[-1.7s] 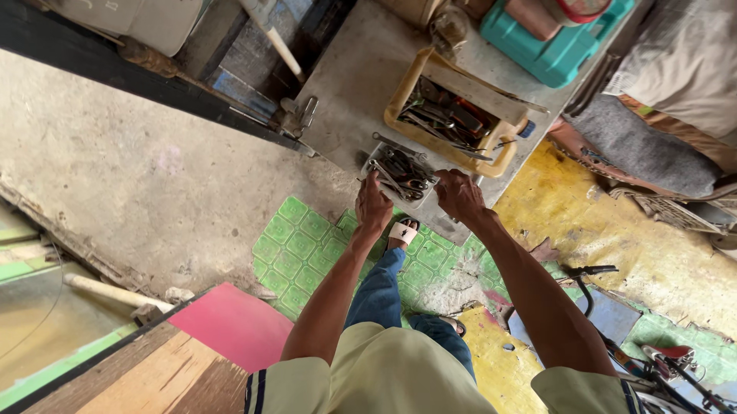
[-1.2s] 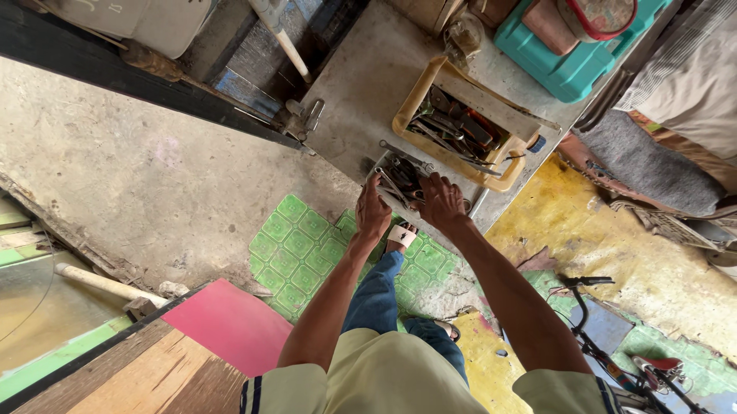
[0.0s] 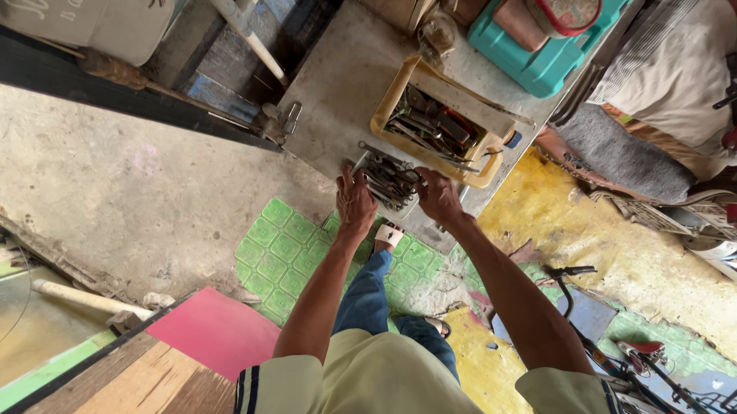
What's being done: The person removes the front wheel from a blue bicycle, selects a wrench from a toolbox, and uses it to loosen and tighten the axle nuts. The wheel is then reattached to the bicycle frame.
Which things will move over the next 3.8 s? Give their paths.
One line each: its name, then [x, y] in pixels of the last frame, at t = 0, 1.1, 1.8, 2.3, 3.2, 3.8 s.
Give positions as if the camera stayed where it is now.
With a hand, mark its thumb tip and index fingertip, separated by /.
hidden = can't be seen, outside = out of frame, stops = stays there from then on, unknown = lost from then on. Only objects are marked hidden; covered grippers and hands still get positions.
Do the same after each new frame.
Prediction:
long offset ring wrench: hidden hidden [436, 135] [468, 150] [451, 153] [453, 148]
small dark scissors: [405, 176] [439, 198] stops
left hand: [366, 189]/[360, 172] [371, 180]/[343, 161] [406, 148]/[401, 130] [410, 150]/[411, 133] [419, 145]/[412, 141] [410, 137]/[405, 143]
right hand: [414, 180]/[414, 169] [439, 139]/[432, 130] [472, 147]/[469, 148] [493, 162]/[493, 161] [467, 168]/[474, 156] [472, 173]/[479, 160]

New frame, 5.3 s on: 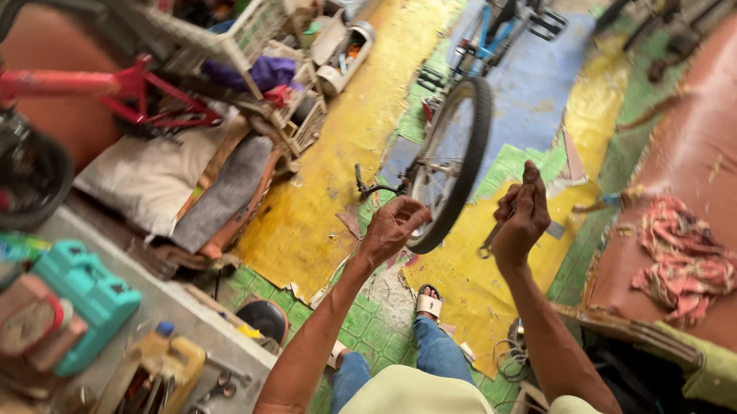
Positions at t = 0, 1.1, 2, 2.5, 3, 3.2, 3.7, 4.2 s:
long offset ring wrench: [495, 231] [471, 222] [461, 208] [459, 211] [451, 221] stops
left hand: [426, 213]/[422, 211] [467, 172]/[452, 163] [483, 169]/[455, 160] [481, 166]/[453, 160] [480, 162]/[448, 157] [482, 161]/[449, 154] [479, 163]/[448, 157] [484, 160]/[452, 154]
right hand: [527, 192]/[527, 170] [454, 184]/[448, 184] [452, 213]/[464, 206] [460, 217]/[458, 219] [450, 217]/[450, 219] [448, 219]/[443, 226] [451, 219]/[443, 225] [446, 245]/[447, 249]

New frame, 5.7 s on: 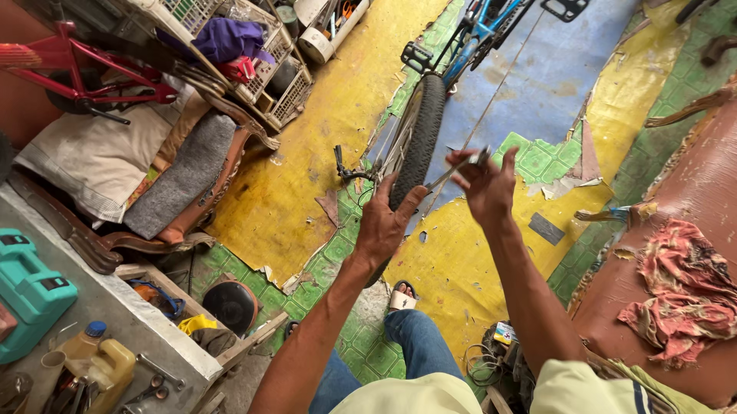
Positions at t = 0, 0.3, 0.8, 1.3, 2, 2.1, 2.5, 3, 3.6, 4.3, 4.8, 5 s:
long offset ring wrench: [456, 169] [444, 213] [415, 237] [428, 218] [452, 185] [448, 201] [415, 241] hidden hidden [435, 245] [419, 250] [419, 247]
left hand: [423, 192]/[394, 170] [427, 188]/[397, 167] [427, 185]/[397, 164] [425, 192]/[397, 170] [425, 189]/[394, 169] [424, 188]/[396, 170] [425, 189]/[394, 168] [422, 201]/[405, 179] [423, 198]/[406, 178] [419, 202]/[399, 182] [412, 208]/[394, 184] [412, 209]/[391, 185]
right hand: [512, 148]/[468, 156] [461, 214]/[451, 210] [409, 262]/[416, 253] [414, 193]/[408, 194] [468, 160]/[458, 178] [457, 195]/[446, 192] [407, 247]/[407, 242] [418, 190]/[423, 189] [415, 195]/[411, 179] [422, 205]/[427, 208] [417, 192]/[411, 208] [418, 189]/[412, 203]

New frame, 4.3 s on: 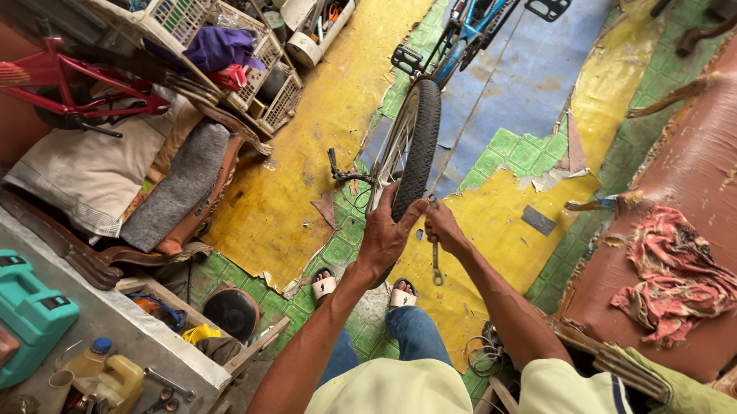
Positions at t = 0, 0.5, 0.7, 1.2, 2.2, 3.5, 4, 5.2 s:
long offset ring wrench: [435, 244] [420, 250] [420, 246] [424, 244] [417, 232] [345, 288] [343, 264] hidden
blue bicycle's front wheel: [408, 173] [406, 174] [405, 175] [401, 179] [402, 180] [401, 188] stops
left hand: [423, 206]/[401, 186] [417, 212]/[396, 188] [417, 213]/[394, 189] [411, 212]/[400, 197] [412, 213]/[400, 195] [342, 224]/[339, 225] [363, 206]/[360, 203] [372, 192]/[372, 188]
right hand: [421, 206]/[426, 208] [416, 193]/[411, 209] [417, 191]/[411, 204] [412, 191]/[400, 202] [405, 198]/[406, 191] [333, 263]/[331, 274] [335, 207]/[349, 203] [350, 219]/[356, 213]

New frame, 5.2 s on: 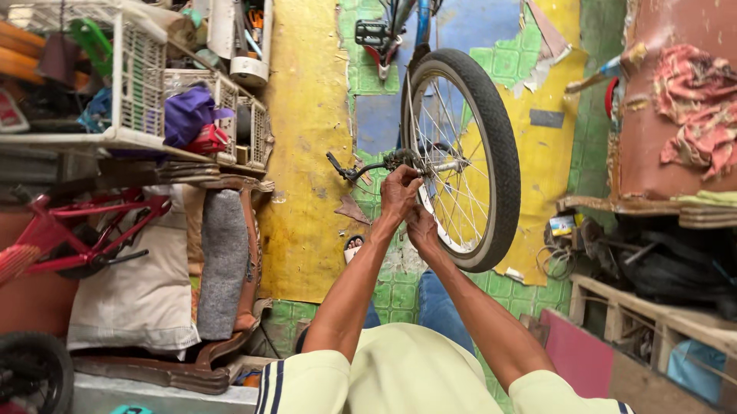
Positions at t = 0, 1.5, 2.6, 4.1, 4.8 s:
long offset ring wrench: hidden [532, 209] hidden [544, 197] [529, 135]
blue bicycle's front wheel: [461, 161] [470, 159] [442, 160] stops
left hand: [421, 176]/[418, 173] [527, 116]/[503, 106] [478, 137]/[465, 125] [454, 120]/[456, 104] [464, 121]/[464, 98]
right hand: [408, 210]/[408, 202] [485, 219]/[488, 212] [436, 240]/[451, 242] [539, 199]/[541, 192] [519, 138]/[516, 144]

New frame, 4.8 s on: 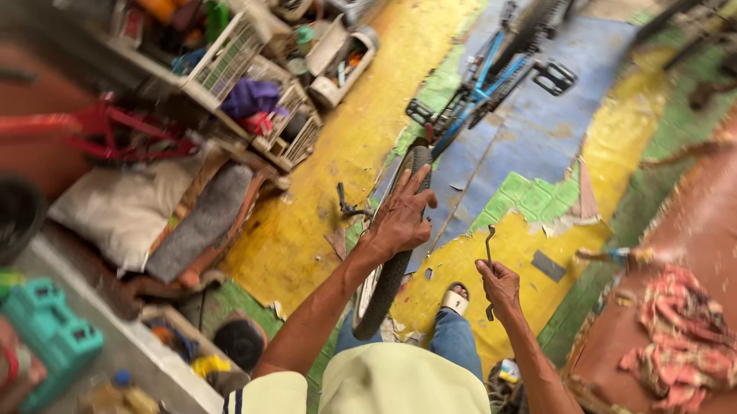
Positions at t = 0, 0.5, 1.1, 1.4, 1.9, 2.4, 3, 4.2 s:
long offset ring wrench: [489, 267] [535, 230] [571, 146] [546, 102] [548, 72] [545, 72] [523, 31] [522, 35]
blue bicycle's front wheel: [391, 241] [408, 222] [407, 213] [400, 229] [401, 229] [403, 224] [369, 203] [363, 203]
left hand: [419, 222]/[429, 205] [412, 218]/[401, 175] [417, 226]/[395, 187] [414, 233]/[383, 207] [413, 238]/[395, 232] [414, 235]/[396, 225] [359, 219]/[338, 214] [369, 188]/[342, 191]
right hand: [479, 264]/[477, 268] [525, 230]/[524, 234] [559, 139]/[553, 148] [534, 88]/[531, 102] [536, 74]/[550, 64] [542, 81]/[556, 73] [524, 55]/[540, 47] [512, 54]/[525, 53]

